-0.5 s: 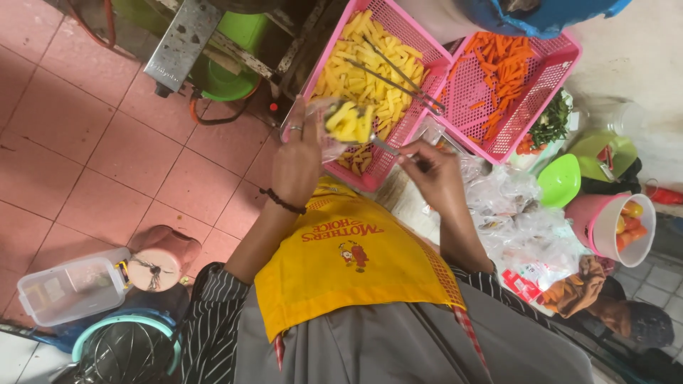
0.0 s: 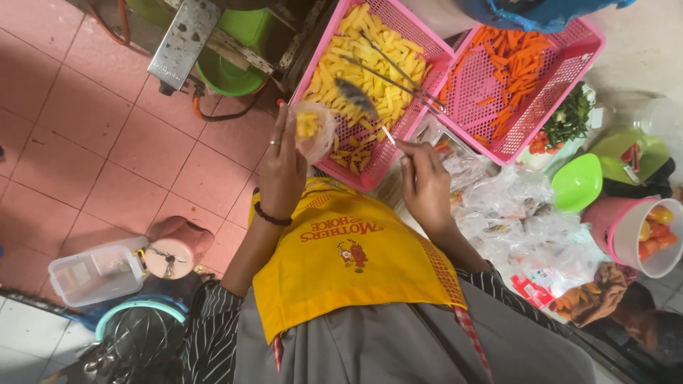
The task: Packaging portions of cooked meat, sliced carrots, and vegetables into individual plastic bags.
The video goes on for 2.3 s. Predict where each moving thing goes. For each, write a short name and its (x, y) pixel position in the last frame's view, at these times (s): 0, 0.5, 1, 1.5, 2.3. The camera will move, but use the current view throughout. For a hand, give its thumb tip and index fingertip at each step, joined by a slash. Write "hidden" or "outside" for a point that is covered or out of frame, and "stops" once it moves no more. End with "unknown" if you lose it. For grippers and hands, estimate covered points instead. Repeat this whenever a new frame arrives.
small clear plastic bag: (311, 130) (290, 141) (242, 138) (304, 147) (280, 144)
metal serving spoon: (381, 125) (387, 192) stops
metal tongs: (398, 77) (398, 77) (419, 133) (407, 187) (368, 147)
spoonful of yellow potato sticks: (306, 125) (283, 135) (231, 134) (301, 138) (273, 138)
left hand: (294, 151)/(293, 114) (269, 159)/(268, 125) (219, 151)/(222, 118) (270, 152)/(289, 124) (255, 156)/(266, 126)
right hand: (403, 158)/(396, 144) (411, 124)/(416, 94) (431, 162)/(441, 138) (407, 196)/(414, 185) (380, 163)/(385, 153)

